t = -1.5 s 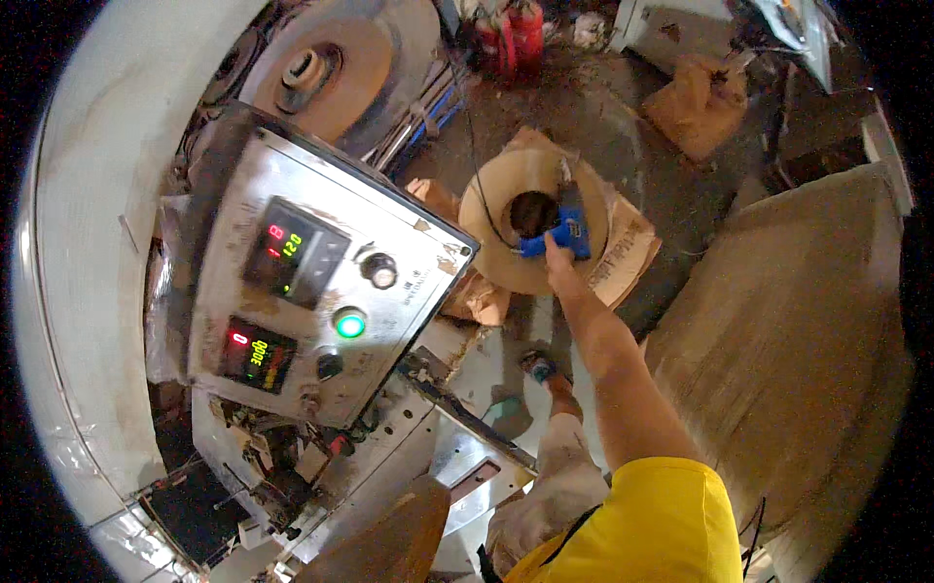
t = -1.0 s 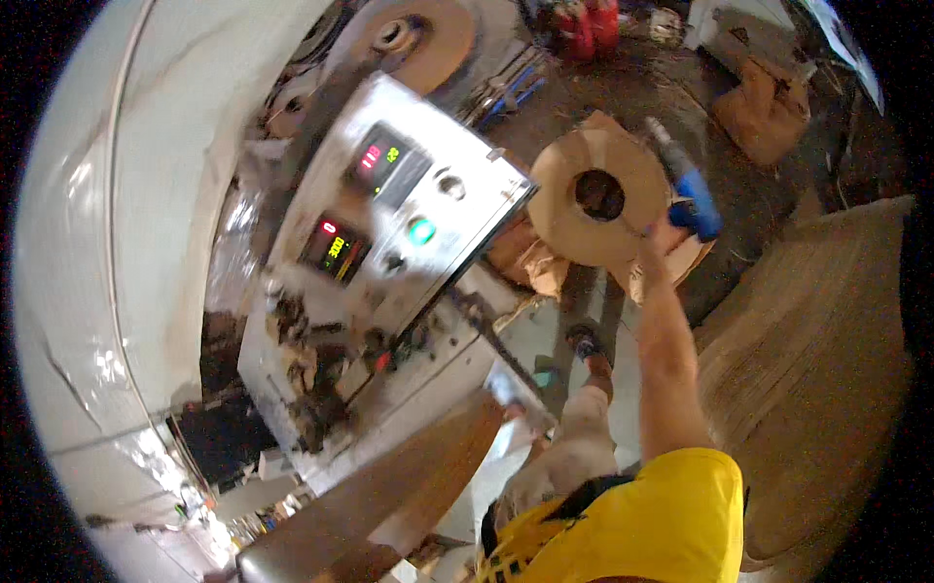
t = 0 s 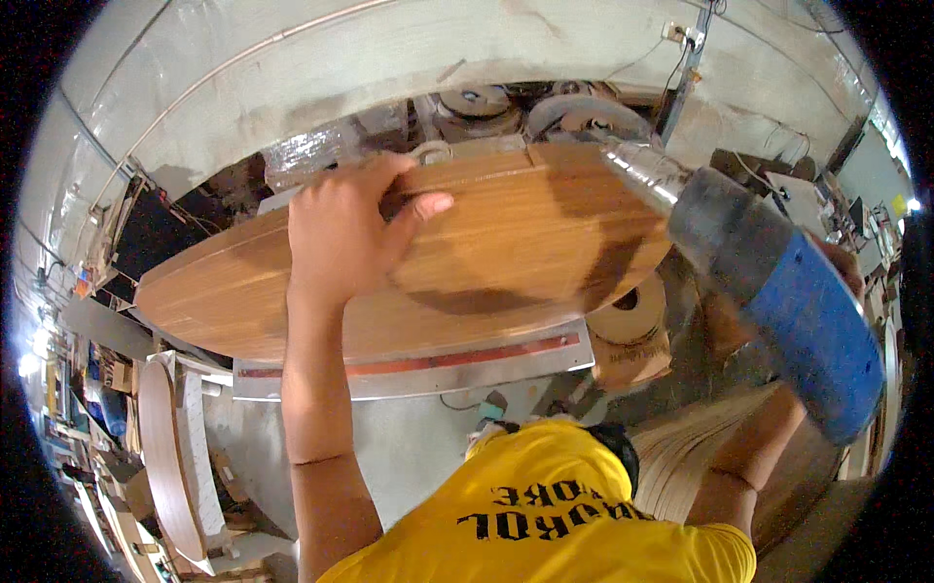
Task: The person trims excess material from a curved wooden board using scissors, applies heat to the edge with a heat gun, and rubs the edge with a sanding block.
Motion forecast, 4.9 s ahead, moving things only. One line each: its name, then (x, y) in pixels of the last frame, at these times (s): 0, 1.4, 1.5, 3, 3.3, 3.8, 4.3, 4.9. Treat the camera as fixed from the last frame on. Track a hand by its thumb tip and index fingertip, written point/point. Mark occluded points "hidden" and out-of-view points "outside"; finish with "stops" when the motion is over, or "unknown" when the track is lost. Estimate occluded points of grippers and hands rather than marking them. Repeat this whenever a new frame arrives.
blue heat gun: (771, 280) (601, 361) (601, 361) (602, 351) (616, 347) (601, 346) (611, 338) (729, 188)
oval wooden board: (416, 255) (454, 260) (454, 259) (461, 251) (464, 249) (463, 249) (459, 252) (430, 268)
left hand: (452, 205)/(409, 171) (449, 81)/(432, 70) (449, 81)/(431, 70) (427, 78)/(434, 81) (427, 78)/(434, 82) (428, 79)/(435, 82) (429, 84)/(434, 83) (441, 102)/(404, 73)
right hand: (801, 290)/(827, 265) (639, 379)/(669, 362) (638, 380)/(667, 363) (642, 380)/(670, 364) (653, 376)/(678, 362) (641, 377)/(664, 362) (644, 372)/(667, 360) (724, 199)/(752, 168)

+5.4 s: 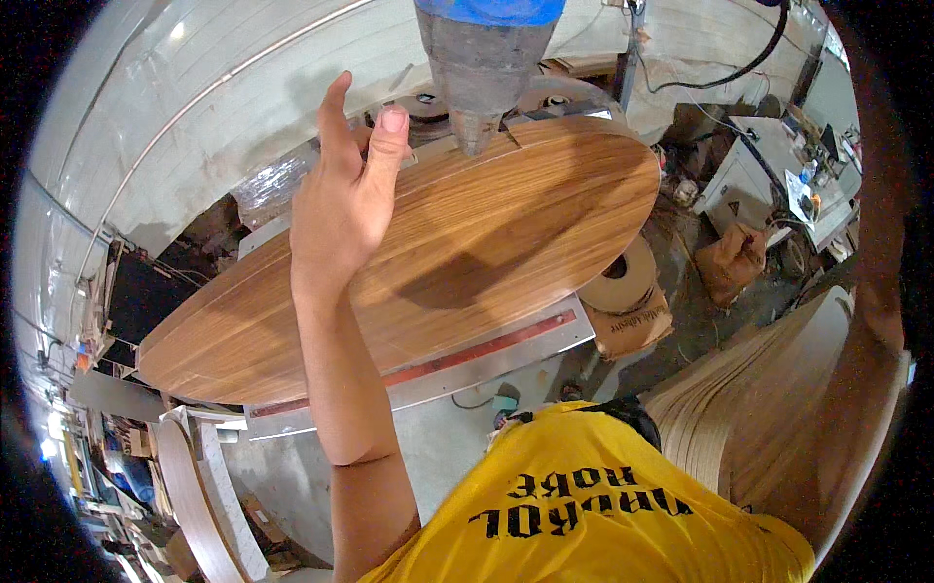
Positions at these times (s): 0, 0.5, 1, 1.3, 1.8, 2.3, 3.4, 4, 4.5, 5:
blue heat gun: (489, 29) (494, 40) (516, 33) (520, 34) (503, 32) (469, 34) (474, 30) (517, 14) (552, 49) (545, 54)
oval wooden board: (416, 267) (422, 267) (427, 267) (426, 267) (425, 266) (425, 266) (429, 266) (429, 264) (429, 251) (447, 246)
left hand: (398, 106)/(343, 93) (395, 114)/(346, 90) (394, 112)/(346, 84) (395, 112)/(346, 88) (395, 109)/(349, 95) (391, 106)/(350, 89) (380, 112)/(352, 90) (406, 132)/(378, 111) (440, 165)/(411, 187) (459, 164)/(410, 206)
right hand: outside (609, 12)/outside (613, 12)/outside (614, 10)/outside (615, 14)/outside (622, 29)/outside (580, 13)/outside outside (552, 81)/(583, 68) (543, 89)/(581, 89)

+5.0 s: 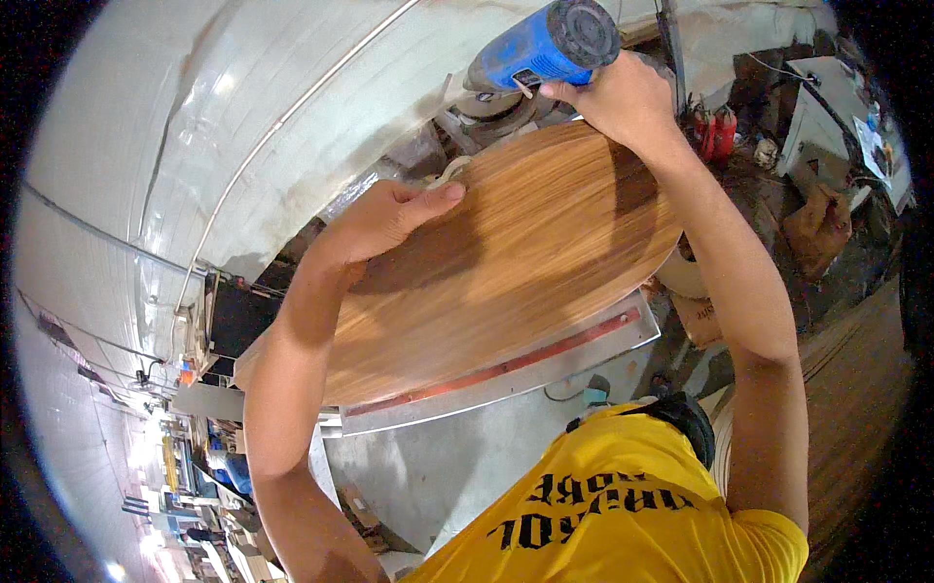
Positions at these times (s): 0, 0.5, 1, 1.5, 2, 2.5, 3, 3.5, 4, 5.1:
blue heat gun: (537, 51) (540, 53) (543, 55) (545, 60) (541, 61) (546, 60) (553, 56) (563, 42) (603, 42) (580, 41)
oval wooden board: (467, 270) (469, 268) (465, 271) (459, 279) (458, 277) (465, 269) (458, 271) (442, 286) (453, 279) (456, 280)
left hand: (461, 194)/(433, 236) (465, 187)/(448, 235) (479, 186)/(457, 224) (458, 204)/(463, 230) (463, 208)/(455, 215) (479, 201)/(474, 209) (479, 188)/(479, 205) (502, 173)/(504, 195) (487, 161)/(494, 176) (492, 211)/(466, 158)
right hand: (543, 90)/(590, 76) (545, 92)/(591, 76) (548, 93)/(595, 78) (553, 100)/(585, 71) (552, 100)/(583, 70) (552, 99)/(600, 86) (559, 95)/(581, 69) (568, 81)/(590, 54) (575, 72)/(595, 54) (579, 72)/(623, 57)

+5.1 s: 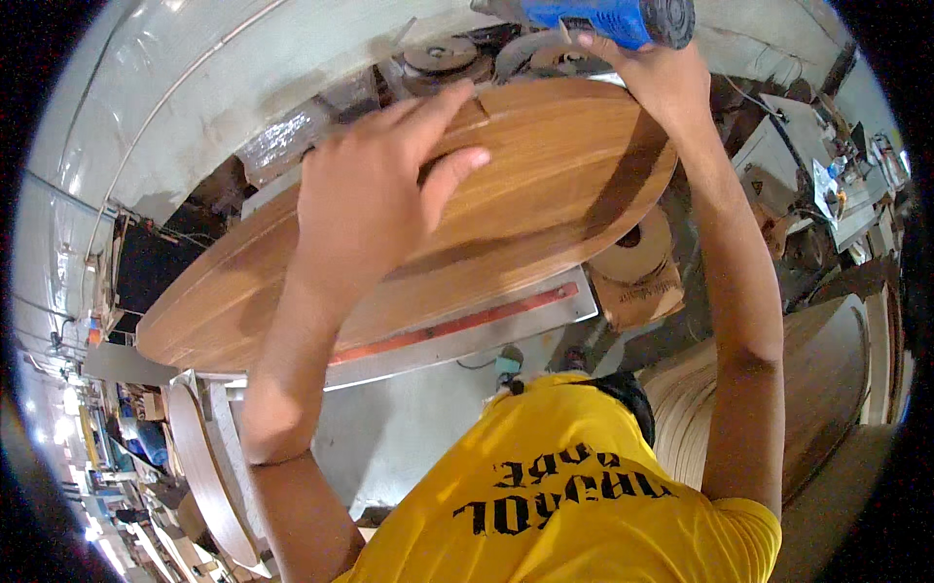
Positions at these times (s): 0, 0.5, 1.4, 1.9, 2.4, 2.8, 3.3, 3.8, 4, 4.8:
blue heat gun: (598, 15) (599, 12) (605, 2) outside outside outside outside outside outside outside
oval wooden board: (423, 233) (410, 245) (423, 262) (443, 248) (427, 252) (420, 252) (424, 251) (429, 252) (426, 253) (426, 261)
left hand: (483, 157)/(463, 92) (486, 183)/(437, 75) (515, 209)/(425, 66) (493, 186)/(464, 118) (433, 182)/(388, 73) (416, 155)/(376, 59) (431, 158)/(401, 64) (453, 173)/(424, 75) (475, 194)/(440, 87) (497, 207)/(467, 137)

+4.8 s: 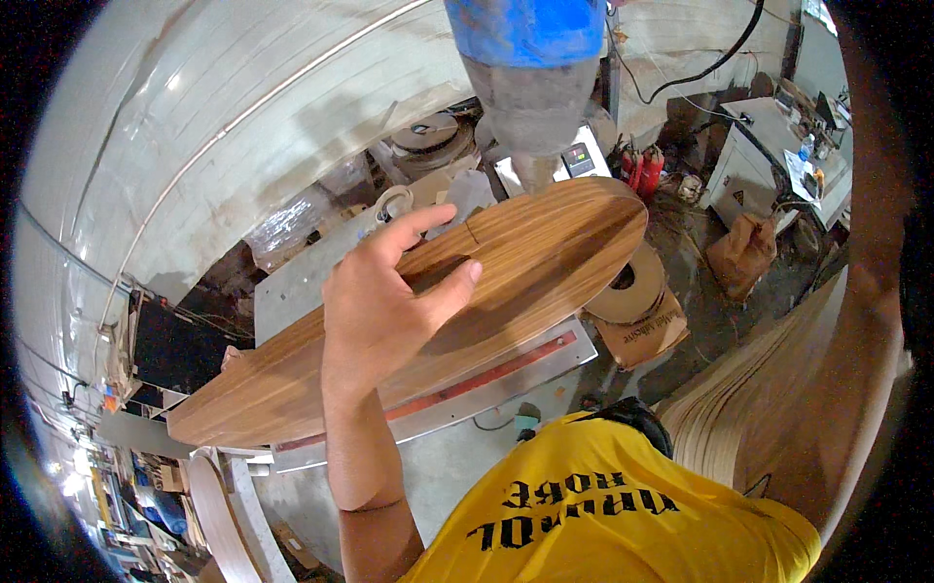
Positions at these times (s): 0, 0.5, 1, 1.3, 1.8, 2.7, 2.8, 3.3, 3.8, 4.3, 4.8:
blue heat gun: (528, 61) (532, 66) (589, 61) (573, 61) (561, 61) (482, 68) (488, 71) (463, 70) (413, 57) (425, 67) (483, 60)
left hand: (475, 269)/(445, 216) (470, 265)/(450, 221) (468, 256)/(445, 216) (468, 257)/(448, 213) (469, 260)/(446, 213) (470, 263)/(450, 217) (472, 263)/(452, 216) (471, 262)/(428, 191) (477, 274)/(350, 149) (479, 293)/(317, 150) (476, 295)/(332, 147)
right hand: (593, 19)/outside (644, 64)/outside (663, 41)/outside (658, 28)/outside (633, 29)/outside (592, 56)/outside (577, 58)/outside (511, 43)/outside (498, 21)/outside (513, 38)/outside (558, 23)/outside

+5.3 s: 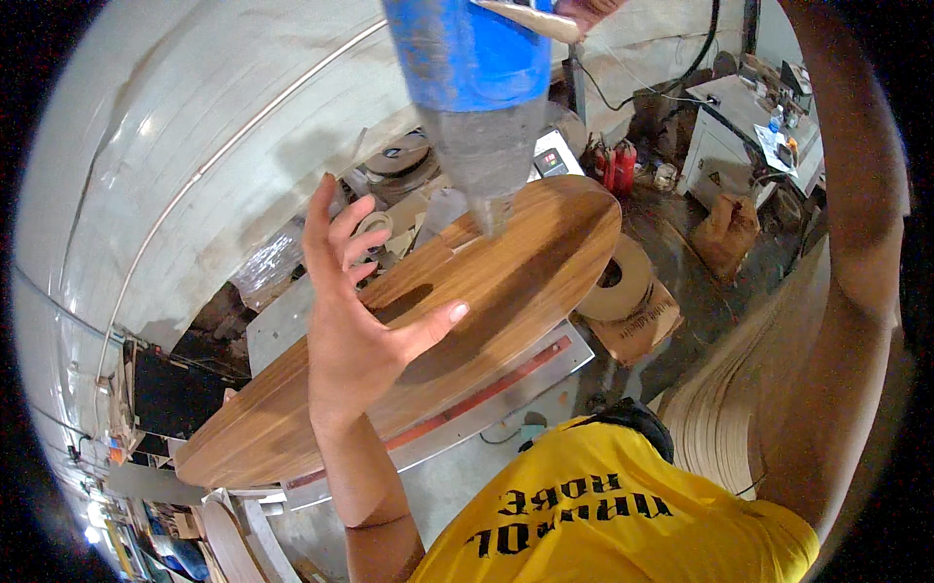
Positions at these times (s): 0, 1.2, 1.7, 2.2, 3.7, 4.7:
blue heat gun: (477, 95) (636, 289) (629, 287) (629, 287) (629, 287) hidden
oval wooden board: (416, 338) (473, 423) (465, 422) (494, 321) (363, 331) (388, 312)
small flat sanding block: hidden hidden hidden (422, 325) (452, 174) (469, 179)
left hand: (458, 307)/(322, 185) (177, 296)/(179, 314) (184, 301)/(220, 326) (282, 277)/(278, 300) (419, 300)/(389, 250) (428, 329)/(417, 260)
right hand: (570, 65)/outside (617, 288)/(616, 295) (644, 260)/(645, 261) (445, 330)/(424, 328) (511, 223)/(463, 177) (533, 247)/(485, 196)

